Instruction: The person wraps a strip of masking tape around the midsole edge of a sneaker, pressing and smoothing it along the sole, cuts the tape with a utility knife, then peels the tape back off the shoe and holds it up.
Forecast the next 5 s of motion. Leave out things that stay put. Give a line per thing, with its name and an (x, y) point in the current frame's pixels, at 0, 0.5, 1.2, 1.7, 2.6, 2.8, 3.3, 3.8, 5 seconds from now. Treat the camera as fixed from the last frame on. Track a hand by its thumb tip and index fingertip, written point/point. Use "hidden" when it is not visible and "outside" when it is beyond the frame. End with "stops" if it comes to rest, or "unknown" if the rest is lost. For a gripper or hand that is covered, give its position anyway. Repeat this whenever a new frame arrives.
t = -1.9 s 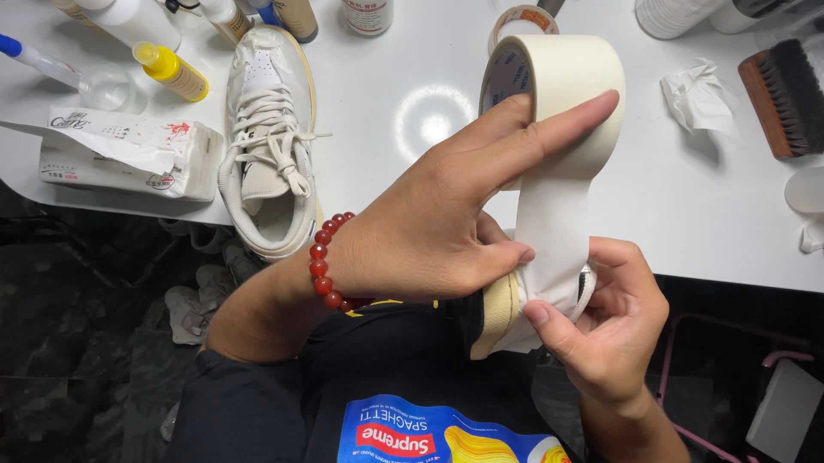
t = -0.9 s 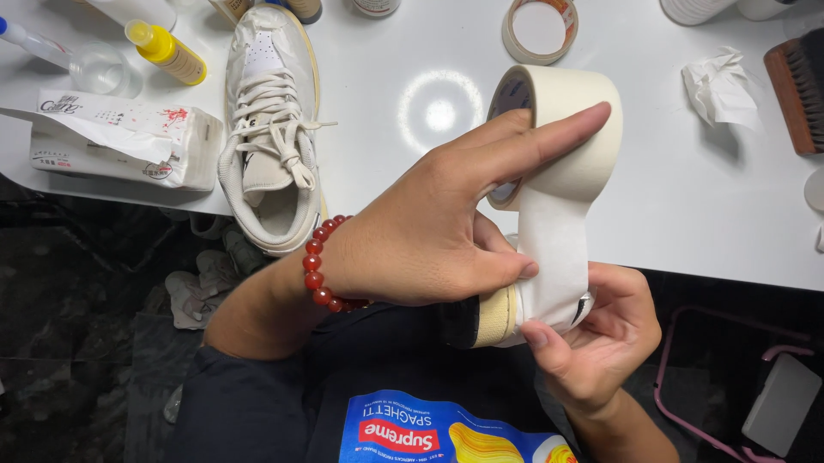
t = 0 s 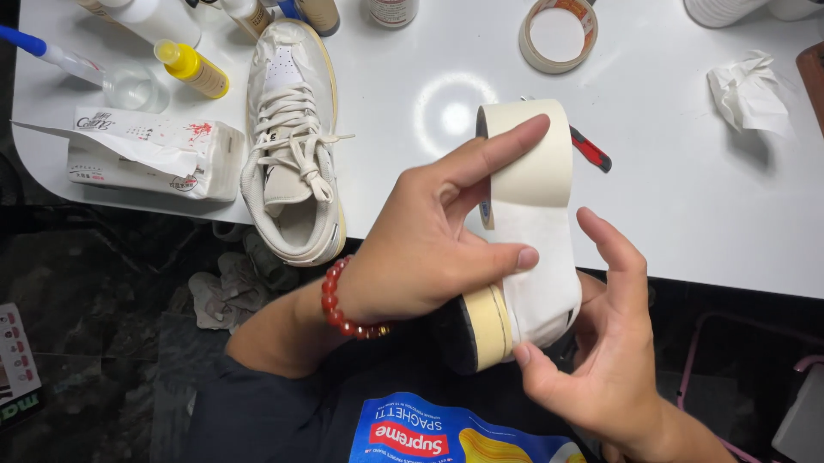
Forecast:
wide masking tape roll: (525, 157) (528, 217) (528, 231) (533, 250) (528, 233) (535, 243) (514, 229) (480, 231) (471, 252)
white sneaker with black swoosh: (509, 302) (515, 364) (509, 378) (508, 384) (498, 371) (498, 377) (492, 375) (485, 370) (486, 363)
left hand: (531, 257)/(545, 120) (520, 344)/(551, 207) (500, 339)/(554, 234) (510, 350)/(548, 250) (493, 323)/(543, 257) (504, 326)/(548, 284) (499, 323)/(511, 275) (482, 306)/(504, 236) (476, 304)/(484, 245)
right hand: (526, 349)/(591, 216) (528, 414)/(588, 259) (521, 430)/(565, 274) (521, 424)/(566, 267) (516, 412)/(565, 259) (510, 422)/(577, 267) (510, 416)/(587, 265) (500, 411)/(571, 264) (487, 425)/(500, 409)

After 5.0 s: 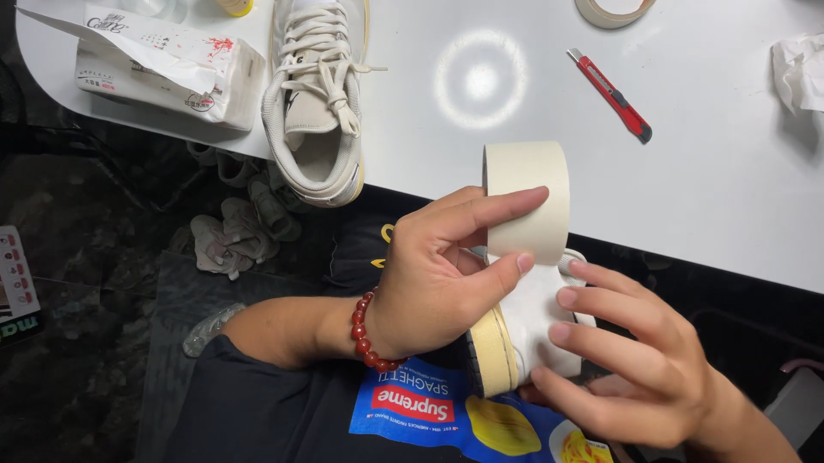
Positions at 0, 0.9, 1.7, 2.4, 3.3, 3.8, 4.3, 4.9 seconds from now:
wide masking tape roll: (527, 199) (574, 110) outside outside outside (642, 19) (623, 17) (622, 29)
white sneaker with black swoosh: (525, 319) (555, 304) (582, 99) (584, 97) (557, 82) (533, 63) (524, 61) (522, 65)
left hand: (523, 256)/(543, 192) (568, 210)/(600, 103) (657, 35)/outside (643, 74)/outside (631, 112)/(702, 15) (594, 129)/(636, 67) (588, 141)/(621, 89) (579, 142)/(610, 102)
right hand: (514, 382)/(534, 366) (591, 370)/(668, 280) (582, 201)/(743, 80) (567, 225)/(748, 106) (575, 235)/(717, 114) (546, 228)/(666, 103) (539, 225)/(644, 120) (536, 233)/(660, 134)

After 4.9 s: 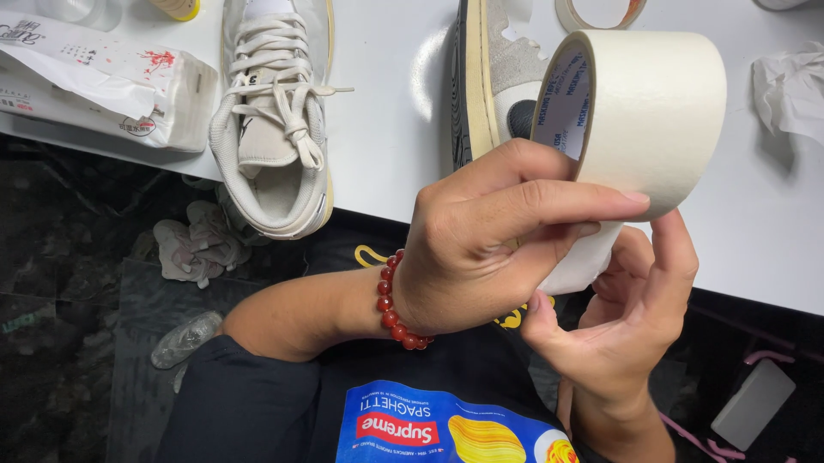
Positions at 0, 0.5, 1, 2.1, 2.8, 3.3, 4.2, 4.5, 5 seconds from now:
wide masking tape roll: (631, 123) (639, 129) (647, 146) (648, 141) (690, 157) (773, 184) (756, 166) (734, 157) (701, 148)
white sneaker with black swoosh: (521, 129) (530, 131) (536, 139) (538, 139) (554, 137) (570, 134) (569, 125) (556, 123) (549, 124)
left hand: (579, 222)/(616, 208) (572, 223)/(616, 211) (585, 235)/(633, 231) (597, 234)/(626, 212) (612, 258)/(660, 243) (608, 290)/(744, 313) (598, 283)/(720, 275) (618, 271)/(695, 257) (611, 246)/(671, 239)
right hand: (529, 288)/(658, 202) (524, 277)/(659, 210) (507, 270)/(646, 203) (534, 283)/(645, 218) (553, 297)/(637, 209) (569, 331)/(619, 238) (563, 322)/(595, 264) (552, 320)/(593, 253) (541, 308)/(591, 239)

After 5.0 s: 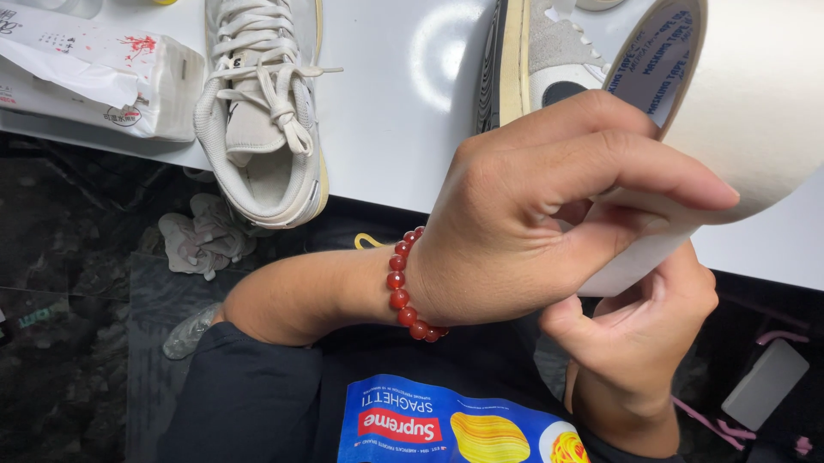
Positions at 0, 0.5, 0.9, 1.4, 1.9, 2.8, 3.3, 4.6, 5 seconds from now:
wide masking tape roll: (724, 100) (694, 92) (707, 101) (691, 100) (697, 125) (676, 100) (679, 98) (694, 84) (705, 88)
white sneaker with black swoosh: (551, 90) (548, 92) (551, 98) (549, 103) (550, 119) (545, 105) (543, 104) (553, 99) (547, 98)
left hand: (623, 216)/(691, 202) (621, 211)/(657, 199) (633, 233)/(653, 214) (623, 239)/(653, 203) (625, 275)/(698, 259) (604, 226)/(633, 196) (602, 230)/(639, 192) (561, 230)/(698, 183) (543, 241)/(670, 184)
right hand: (548, 287)/(599, 212) (557, 278)/(615, 188) (553, 284)/(616, 195) (569, 284)/(615, 194) (586, 266)/(628, 199) (551, 282)/(602, 194) (553, 281)/(600, 196) (553, 273)/(597, 174) (560, 274)/(607, 180)

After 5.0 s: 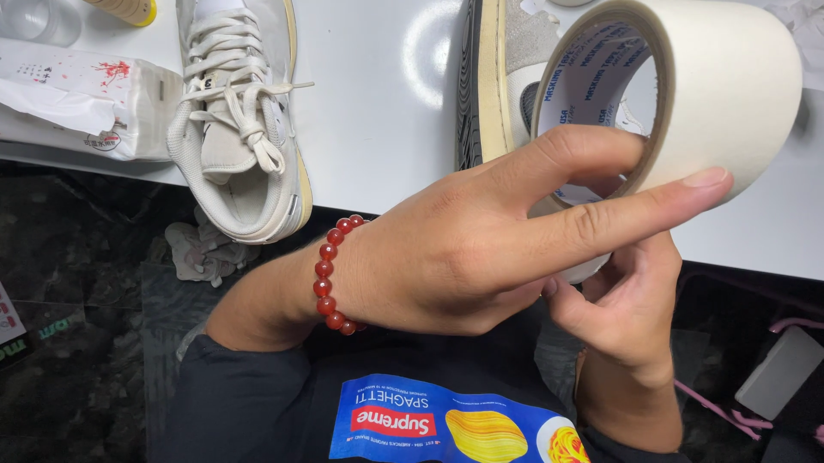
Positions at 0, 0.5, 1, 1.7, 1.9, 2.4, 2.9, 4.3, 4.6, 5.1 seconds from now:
wide masking tape roll: (667, 105) (676, 114) (668, 109) (569, 134) (589, 145) (501, 175) (514, 144) (562, 134) (571, 134) (567, 139)
white sneaker with black swoosh: (521, 109) (538, 108) (536, 109) (527, 90) (525, 89) (553, 67) (570, 64) (560, 74) (568, 62) (565, 58)
red utility knife: hidden hidden hidden hidden hidden (615, 112) (616, 102) (570, 266) (568, 251) (583, 241)
left hand: (519, 258)/(629, 209) (523, 242)/(628, 186) (509, 261)/(622, 171) (516, 254)/(510, 194) (510, 247)/(509, 198) (512, 244)/(519, 190) (526, 229)/(551, 184) (554, 226)/(577, 191) (555, 222)/(574, 197) (552, 219)/(572, 197)
right hand: (548, 283)/(593, 185) (579, 283)/(606, 177) (589, 233)/(582, 220) (555, 224)/(550, 199) (547, 223)/(546, 201) (555, 222)/(553, 199) (620, 133)/(632, 104) (561, 270)/(588, 246) (560, 260)/(587, 234) (577, 250)/(602, 232)

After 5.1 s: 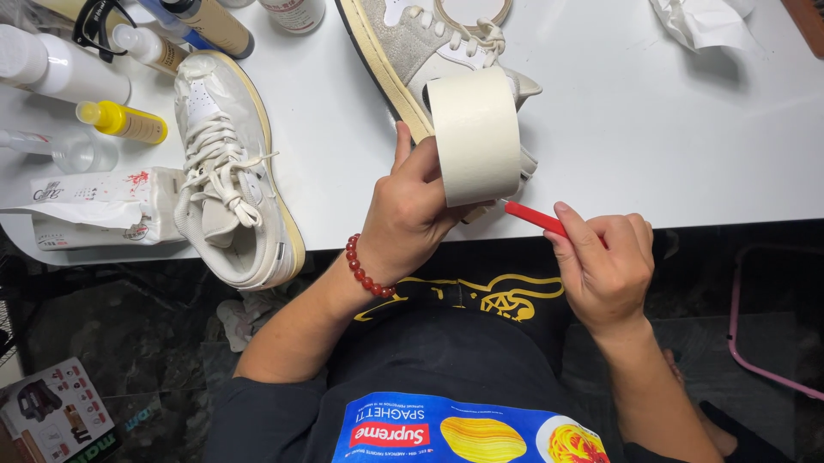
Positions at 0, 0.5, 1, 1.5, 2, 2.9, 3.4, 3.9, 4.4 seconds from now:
wide masking tape roll: (474, 136) (455, 110) (512, 57) (510, 48) (510, 41) (503, 29) (319, 66) (331, 111) (340, 110)
white sneaker with black swoosh: (431, 77) (444, 63) (462, 56) (462, 56) (462, 56) (462, 56) (462, 56) (462, 56) (453, 57)
red utility knife: (541, 220) (543, 218) (524, 220) (527, 211) (513, 230) (527, 219) (623, 134) (629, 153) (635, 175)
left hand: (487, 205)/(494, 182) (499, 174)/(498, 152) (520, 132)/(539, 113) (518, 120)/(535, 102) (528, 116)/(532, 99) (520, 108)/(522, 81) (379, 125)/(361, 97) (365, 148)/(354, 140) (357, 150)/(346, 131)
right hand: (544, 231)/(558, 208) (542, 240)/(536, 224) (524, 221)/(513, 210) (520, 210)/(513, 207) (509, 238)/(499, 233) (523, 220)/(512, 213) (616, 153)/(628, 149) (546, 155)/(571, 84) (523, 137)/(525, 103)

